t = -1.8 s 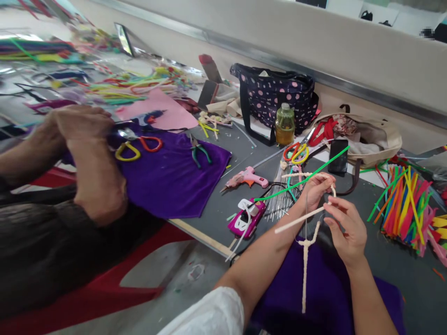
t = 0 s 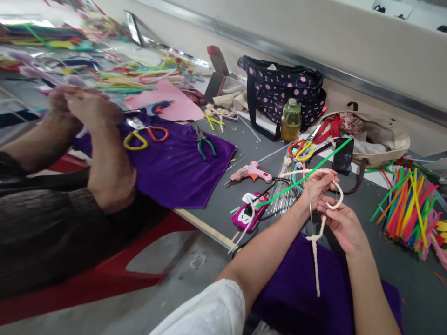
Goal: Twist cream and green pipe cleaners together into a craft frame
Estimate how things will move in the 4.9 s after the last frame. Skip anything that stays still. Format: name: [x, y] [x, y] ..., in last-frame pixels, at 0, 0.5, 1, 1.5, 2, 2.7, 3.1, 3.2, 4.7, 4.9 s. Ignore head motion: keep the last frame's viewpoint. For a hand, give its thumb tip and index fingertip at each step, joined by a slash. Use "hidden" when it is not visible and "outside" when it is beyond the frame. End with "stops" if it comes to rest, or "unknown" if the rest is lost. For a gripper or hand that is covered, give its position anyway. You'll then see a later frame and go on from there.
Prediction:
wire craft frame with cream and green pipe cleaners: [316, 200] [321, 209] [327, 214] [327, 216] [326, 209] [326, 211] [327, 210] [326, 210] [337, 207] [339, 207]
left hand: [335, 174]/[335, 174] [350, 192]/[349, 194] [359, 203]/[355, 209] [359, 204]/[356, 210] [351, 189]/[347, 196] [352, 194]/[350, 197] [352, 191]/[349, 196] [349, 187]/[346, 191] [344, 193]/[348, 181] [344, 191]/[349, 180]
right hand: [327, 209]/[325, 201] [349, 197]/[358, 194] [379, 197]/[389, 203] [385, 199]/[392, 202] [379, 197]/[378, 197] [345, 201]/[345, 204] [349, 198]/[349, 202] [350, 197]/[349, 201] [360, 196]/[362, 199] [364, 196]/[366, 200]

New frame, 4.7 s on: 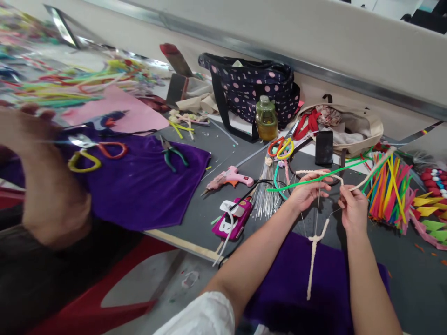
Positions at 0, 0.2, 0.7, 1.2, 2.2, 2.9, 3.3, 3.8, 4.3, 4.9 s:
wire craft frame with cream and green pipe cleaners: [321, 200] [323, 200] [325, 203] [325, 202] [322, 200] [322, 199] [323, 200] [314, 209] stops
left hand: [326, 186]/[329, 174] [325, 184]/[329, 172] [330, 183]/[331, 178] [328, 181]/[329, 175] [320, 190]/[336, 177] [323, 189]/[333, 177] [322, 188]/[333, 179] [330, 185]/[330, 187] [331, 186]/[327, 188] [330, 186]/[326, 189]
right hand: [341, 187]/[344, 189] [345, 186]/[347, 189] [347, 186]/[348, 188] [345, 186]/[347, 187] [340, 189]/[341, 187] [341, 190]/[343, 189] [340, 190]/[341, 190] [332, 189]/[332, 189] [333, 194]/[331, 194] [328, 193]/[331, 192]

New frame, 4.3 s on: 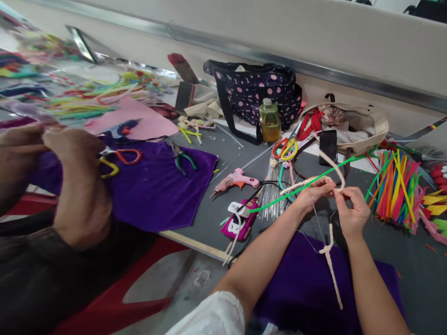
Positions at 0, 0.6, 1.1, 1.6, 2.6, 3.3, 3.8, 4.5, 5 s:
right hand: [338, 193]/[337, 194] [333, 192]/[336, 192] [330, 194]/[334, 197] [334, 192]/[334, 187] [331, 202]/[329, 201] [333, 192]/[338, 188] [326, 194]/[325, 192] [345, 187]/[348, 188] [356, 188]/[359, 189]

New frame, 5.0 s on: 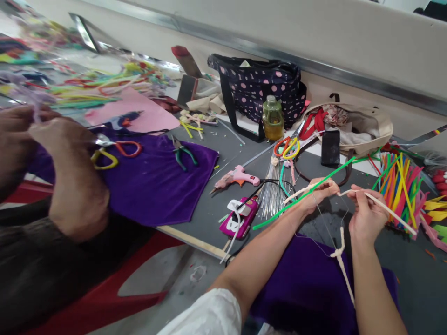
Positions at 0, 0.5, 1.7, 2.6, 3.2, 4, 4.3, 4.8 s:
wire craft frame with cream and green pipe cleaners: [325, 214] [316, 210] [321, 212] stops
left hand: [340, 187]/[338, 194] [333, 180]/[330, 187] [339, 190]/[338, 180] [335, 184]/[333, 184] [336, 187]/[333, 186] stops
right hand: [358, 190]/[361, 192] [333, 211]/[326, 209] [341, 194]/[340, 199] [341, 192]/[337, 192] [338, 193]/[336, 195] [332, 196]/[334, 193] [334, 198]/[332, 190] [347, 190]/[349, 190]

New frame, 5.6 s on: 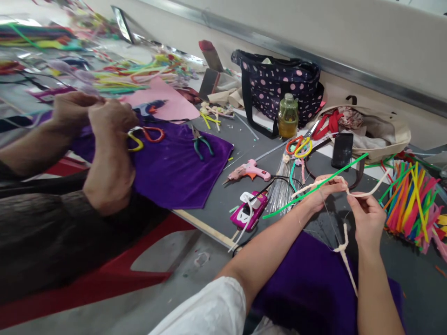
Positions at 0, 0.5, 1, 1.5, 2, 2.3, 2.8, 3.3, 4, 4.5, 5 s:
wire craft frame with cream and green pipe cleaners: [330, 212] [336, 211] [348, 203] [349, 200] [345, 208] [345, 208] [343, 209] [345, 209] [344, 204] [355, 191] [357, 190]
left hand: [348, 187]/[345, 186] [348, 187]/[348, 181] [334, 177]/[343, 171] [334, 175]/[333, 171] [336, 180]/[337, 178] [336, 181]/[336, 178] [337, 182]/[336, 179] [339, 180]/[339, 179] [337, 182]/[342, 183] [354, 208]/[360, 192] [352, 209]/[358, 197]
right hand: [350, 196]/[351, 195] [357, 196]/[359, 200] [374, 197]/[376, 199] [373, 209]/[383, 183] [380, 195]/[371, 200] [377, 196]/[376, 208] [374, 199]/[377, 209] [377, 196]/[375, 205] [376, 192]/[367, 194] [390, 195]/[385, 189] [386, 197]/[384, 199]

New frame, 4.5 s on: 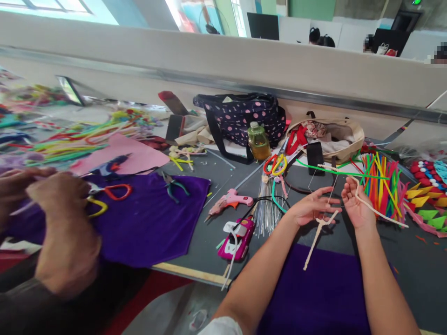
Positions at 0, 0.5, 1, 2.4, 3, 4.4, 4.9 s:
wire craft frame with cream and green pipe cleaners: [330, 191] [331, 190] [334, 194] [315, 166] [318, 169] [303, 196] [303, 202]
left hand: [330, 206]/[335, 190] [329, 208]/[334, 195] [331, 214]/[337, 206] [322, 190]/[321, 185] [311, 184]/[313, 176] [322, 188]/[325, 187] [320, 188]/[320, 189]
right hand: [359, 185]/[355, 181] [355, 188]/[355, 190] [371, 185]/[365, 190] [318, 202]/[319, 207] [313, 212]/[314, 217] [334, 192]/[335, 194] [335, 192]/[336, 195]

